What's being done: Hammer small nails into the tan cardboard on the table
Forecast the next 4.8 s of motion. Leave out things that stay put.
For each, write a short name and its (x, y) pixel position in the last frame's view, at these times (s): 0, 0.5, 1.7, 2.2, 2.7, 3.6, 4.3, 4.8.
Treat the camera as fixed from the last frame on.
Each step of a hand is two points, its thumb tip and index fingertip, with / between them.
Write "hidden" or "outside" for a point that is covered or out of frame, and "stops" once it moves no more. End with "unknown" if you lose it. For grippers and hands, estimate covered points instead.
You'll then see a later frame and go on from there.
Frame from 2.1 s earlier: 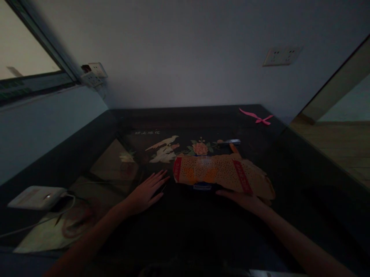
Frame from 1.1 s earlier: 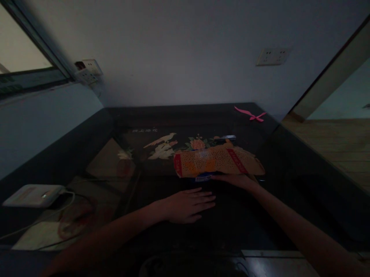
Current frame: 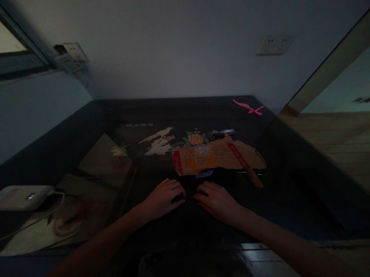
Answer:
hammer with wooden handle: (240, 158) (240, 158) (240, 158) (241, 158) (244, 154) (237, 147) (231, 155) (227, 162)
small metal nail: hidden hidden (188, 186) (192, 146) (195, 146) (194, 146) (194, 146) hidden
left hand: (183, 200)/(184, 198) (182, 195)/(183, 196) (184, 188)/(183, 186) (192, 145)/(191, 145) (192, 148)/(192, 148) (191, 150)/(192, 149) (191, 151)/(192, 148) (191, 151)/(190, 143)
right hand: (199, 202)/(194, 200) (197, 200)/(189, 197) (259, 179)/(255, 173) (239, 165)/(238, 153) (244, 158)/(242, 146) (245, 178)/(235, 158) (244, 186)/(234, 165) (240, 186)/(228, 169)

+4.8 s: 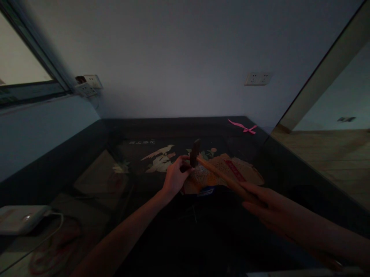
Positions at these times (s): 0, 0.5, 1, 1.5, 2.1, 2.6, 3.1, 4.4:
hammer with wooden handle: (225, 179) (225, 176) (226, 175) (225, 176) (225, 178) (230, 179) (254, 190) (267, 191)
left hand: (192, 168)/(191, 160) (192, 169)/(189, 159) (192, 168)/(189, 159) (193, 168)/(189, 159) (193, 168)/(190, 159) (193, 168)/(190, 160) (194, 168)/(193, 161) (169, 210)/(173, 211)
right hand: (239, 203)/(228, 187) (242, 203)/(229, 188) (242, 203)/(231, 184) (244, 202)/(230, 186) (243, 204)/(227, 192) (245, 209)/(235, 190) (259, 216)/(252, 200) (261, 215)/(255, 199)

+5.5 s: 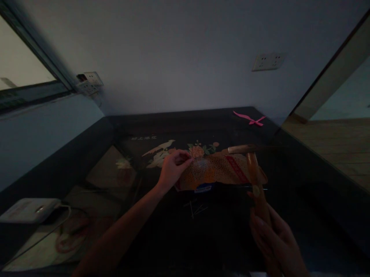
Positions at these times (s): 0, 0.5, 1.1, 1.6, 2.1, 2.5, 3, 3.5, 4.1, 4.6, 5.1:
hammer with wooden handle: (257, 187) (256, 186) (254, 185) (251, 171) (225, 174) (225, 173) (226, 170) (224, 171) (222, 176) (226, 174) (229, 178)
right hand: (252, 212)/(247, 196) (250, 211)/(246, 196) (248, 208)/(246, 194) (254, 203)/(249, 186) (239, 205)/(229, 187) (240, 207)/(230, 188) (239, 203)/(230, 182) (239, 204)/(231, 185) (235, 206)/(227, 187) (238, 205)/(231, 185) (240, 207)/(233, 187)

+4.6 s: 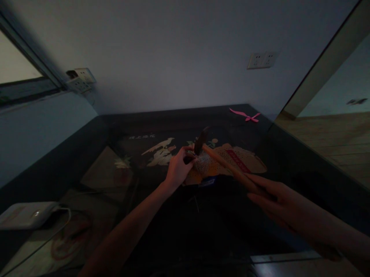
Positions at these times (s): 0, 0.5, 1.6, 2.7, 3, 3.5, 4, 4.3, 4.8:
hammer with wooden handle: (230, 167) (233, 171) (237, 171) (241, 179) (250, 175) (255, 175) (256, 174) (247, 175) (239, 181)
small metal nail: hidden hidden hidden hidden hidden hidden (205, 206) (199, 151) (203, 156)
left hand: (195, 160)/(194, 151) (195, 160)/(194, 151) (191, 163)/(192, 152) (192, 165)/(194, 158) (200, 208)/(204, 208) (196, 204)/(195, 204) (200, 201)/(204, 202) (197, 152)/(198, 151) (199, 158)/(202, 156)
right hand: (245, 195)/(235, 177) (246, 197)/(236, 180) (251, 198)/(242, 181) (251, 204)/(244, 189) (259, 205)/(251, 188) (265, 206)/(255, 189) (264, 208)/(255, 188) (256, 206)/(246, 188) (246, 205)/(240, 189)

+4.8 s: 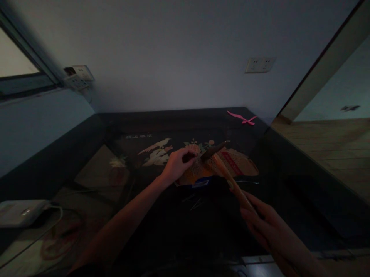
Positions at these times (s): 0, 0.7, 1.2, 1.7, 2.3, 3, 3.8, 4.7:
hammer with wooden handle: (232, 182) (227, 170) (228, 169) (231, 166) (227, 169) (231, 167) stops
right hand: (238, 206)/(233, 190) (239, 197)/(234, 178) (242, 197)/(234, 179) stops

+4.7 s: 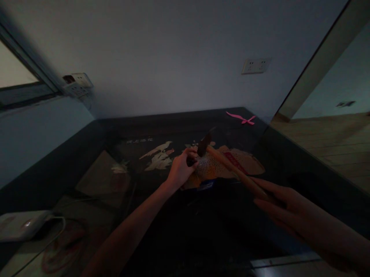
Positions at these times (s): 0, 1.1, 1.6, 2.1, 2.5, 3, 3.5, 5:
hammer with wooden handle: (235, 171) (256, 183) (262, 186) (264, 186) (261, 185) (255, 182) (245, 174) (235, 166)
small metal nail: hidden hidden hidden (213, 212) (200, 153) (202, 157) (200, 158) (198, 160)
left hand: (196, 163)/(197, 153) (204, 213)/(210, 212) (198, 207)/(200, 206) (205, 210)/(209, 211) (197, 155)/(198, 152) (200, 160)/(200, 158) stops
right hand: (250, 199)/(240, 179) (259, 213)/(251, 196) (265, 216)/(258, 197) (268, 217)/(260, 199) (264, 216)/(258, 199) (258, 212)/(251, 196) (251, 203)/(243, 186) (254, 194)/(245, 178)

